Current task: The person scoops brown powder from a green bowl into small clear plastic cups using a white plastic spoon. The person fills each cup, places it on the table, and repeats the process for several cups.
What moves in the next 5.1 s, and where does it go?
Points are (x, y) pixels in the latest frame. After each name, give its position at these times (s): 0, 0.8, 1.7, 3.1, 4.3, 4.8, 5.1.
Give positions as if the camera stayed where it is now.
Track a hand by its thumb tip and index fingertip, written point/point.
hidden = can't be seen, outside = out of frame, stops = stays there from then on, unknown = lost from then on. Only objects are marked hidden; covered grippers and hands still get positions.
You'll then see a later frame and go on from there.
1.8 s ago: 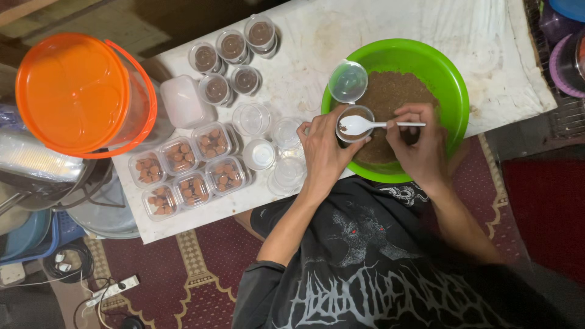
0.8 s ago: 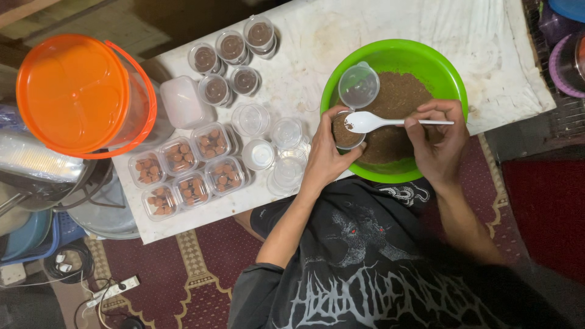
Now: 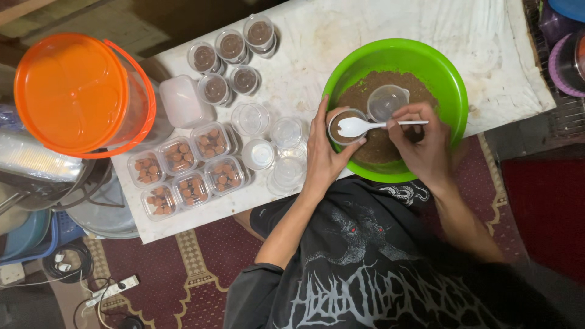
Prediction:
white plastic spoon: (379, 125) (382, 126) (404, 127) (381, 109) (373, 91) (362, 99) (372, 102)
clear plastic cup with hinged lid: (346, 127) (347, 128) (356, 123) (348, 115) (334, 94) stops
left hand: (363, 140)/(324, 97) (367, 141)/(322, 94) (367, 143)/(363, 98) (364, 138)/(353, 93) (358, 111)/(325, 66) (365, 108)/(333, 68) (352, 115)/(329, 61)
right hand: (390, 123)/(396, 117) (397, 122)/(407, 121) (421, 124)/(434, 120) (396, 106)/(406, 105) (392, 90)/(400, 98) (380, 95)/(389, 100) (388, 98)/(400, 108)

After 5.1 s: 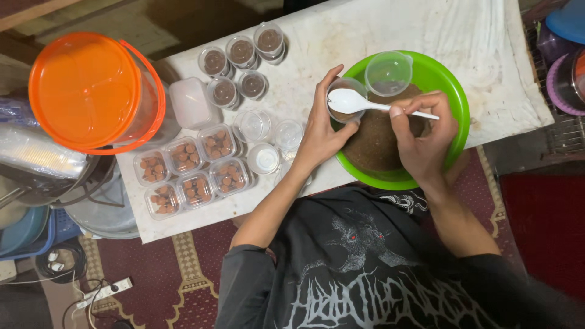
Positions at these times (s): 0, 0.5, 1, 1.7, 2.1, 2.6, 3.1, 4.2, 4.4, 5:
white plastic spoon: (379, 107) (375, 111) (379, 114) (386, 116) (393, 118) (384, 118) (390, 114) (397, 117) (402, 112) (390, 117)
clear plastic cup with hinged lid: (346, 101) (345, 109) (345, 110) (353, 112) (354, 116) (350, 119) (359, 115) (349, 118) (348, 123) (349, 132)
left hand: (359, 120)/(339, 67) (369, 127)/(337, 89) (355, 127)/(346, 81) (364, 132)/(347, 77) (371, 140)/(350, 91) (374, 138)/(338, 77) (372, 138)/(327, 75) (361, 132)/(303, 80) (356, 136)/(313, 82) (368, 149)/(331, 81)
right hand: (395, 105)/(406, 114) (388, 108)/(399, 116) (392, 112)/(403, 119) (398, 114)/(410, 121) (409, 115)/(418, 119) (398, 115)/(409, 119) (406, 111)/(415, 113) (413, 112)/(425, 112) (418, 110)/(434, 104) (399, 111)/(416, 91)

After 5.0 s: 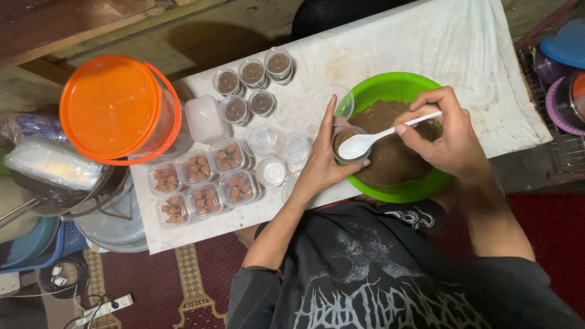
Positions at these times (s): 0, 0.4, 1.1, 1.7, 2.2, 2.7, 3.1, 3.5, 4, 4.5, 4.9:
white plastic spoon: (388, 132) (379, 124) (432, 113) (388, 148) (396, 146) (406, 145) stops
clear plastic cup with hinged lid: (351, 146) (351, 141) (345, 140) (338, 135) (349, 144) (349, 144) (352, 145) (364, 155) (363, 156) (361, 165) (366, 157)
left hand: (369, 162)/(333, 99) (367, 158)/(313, 95) (360, 158)/(309, 98) (362, 148)/(329, 114) (368, 159)/(316, 108) (369, 161)/(334, 112) (369, 165)/(350, 140) (361, 174)/(362, 150) (360, 175)/(359, 150) (355, 182)/(356, 162) (374, 203)/(359, 154)
right hand: (397, 126)/(412, 108) (391, 122)/(401, 109) (449, 115)/(469, 109) (390, 153)/(394, 147) (391, 147)/(398, 108) (366, 170)/(358, 127) (358, 159)/(360, 134) (361, 170)/(368, 142) (364, 171)/(368, 148) (362, 178)/(360, 159) (369, 174)/(367, 161)

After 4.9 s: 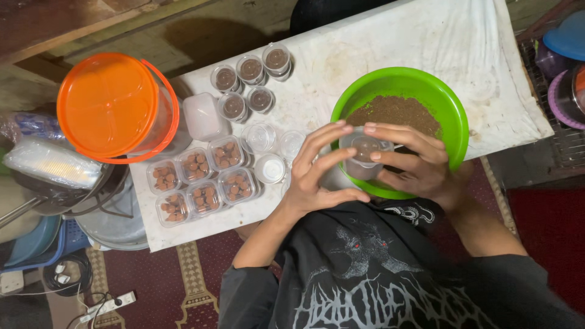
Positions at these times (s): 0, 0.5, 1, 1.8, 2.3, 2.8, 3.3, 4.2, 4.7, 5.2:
clear plastic cup with hinged lid: (366, 154) (360, 147) (356, 143) (351, 149) (343, 149) (346, 147) (348, 145) (357, 125) (361, 120) (357, 141)
left hand: (374, 200)/(358, 150) (332, 134)/(355, 124) (338, 134)/(354, 118) (339, 124)/(356, 125) (328, 126)/(346, 128) (328, 125)/(348, 124) (325, 115)/(345, 134) (374, 126)/(348, 96) (387, 166)/(355, 94) (356, 160)/(357, 130)
right hand: (368, 171)/(366, 157) (362, 159)/(356, 165) (372, 136)/(361, 112) (354, 145)/(353, 122) (352, 141)/(342, 122) (351, 129)/(349, 135) (346, 140)/(352, 131) (365, 116)/(360, 119) (367, 108)/(358, 111) (365, 175)/(375, 106)

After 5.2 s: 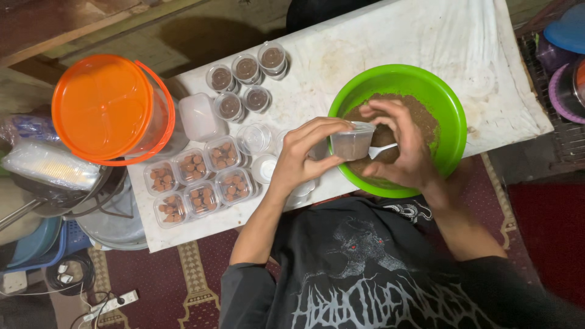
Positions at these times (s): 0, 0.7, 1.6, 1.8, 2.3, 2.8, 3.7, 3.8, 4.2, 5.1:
clear plastic cup with hinged lid: (352, 141) (355, 160) (367, 145) (355, 142) (342, 134) (346, 143) (337, 148) (332, 150) (313, 139) (264, 102)
left hand: (351, 160)/(351, 130) (354, 179)/(358, 153) (348, 176)/(331, 115) (325, 157)/(340, 99) (334, 136)/(331, 107) (341, 145)/(334, 114) (313, 144)/(328, 118) (308, 142)/(327, 120) (297, 133)/(306, 118) (269, 154)/(249, 139)
right hand: (360, 175)/(370, 104) (362, 174)/(360, 152) (371, 169)/(370, 163) (358, 158)/(356, 162) (349, 161)/(353, 110) (348, 171)/(351, 116) (352, 155)/(341, 122) (346, 159)/(337, 125) (323, 168)/(320, 106) (276, 115)/(258, 98)

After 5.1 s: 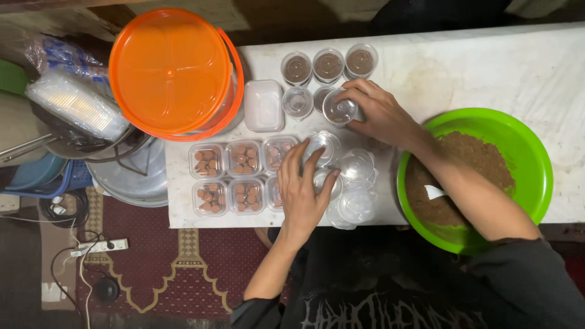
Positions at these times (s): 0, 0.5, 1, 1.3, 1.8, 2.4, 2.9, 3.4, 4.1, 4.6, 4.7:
white plastic spoon: (439, 193) (439, 193) (439, 193) (439, 193) (439, 193) (439, 193) (439, 193) (439, 193) (451, 187) (468, 142) (455, 141)
clear plastic cup with hinged lid: (340, 107) (325, 94) stops
clear plastic cup with hinged lid: (357, 166) (357, 166) (357, 166) (357, 166) (348, 157) (347, 159) (357, 170) (414, 191) (411, 178) stops
left hand: (338, 170)/(323, 149) (333, 164)/(317, 144) (329, 168)/(313, 149) (323, 173)/(309, 155) (318, 192)/(313, 178) (316, 198)/(307, 184) (349, 207)/(327, 178) (430, 215)/(412, 168) (429, 195)/(410, 156) (424, 198)/(407, 158) (425, 199)/(408, 159)
right hand: (348, 123)/(336, 101) (336, 111)/(329, 96) (351, 110)/(343, 96) (350, 151)/(348, 143) (335, 172)/(338, 163) (334, 160)/(335, 162) (370, 159)/(369, 157) (460, 174)/(449, 174) (459, 194)/(457, 182) (482, 146)/(477, 142) (466, 144)/(462, 139)

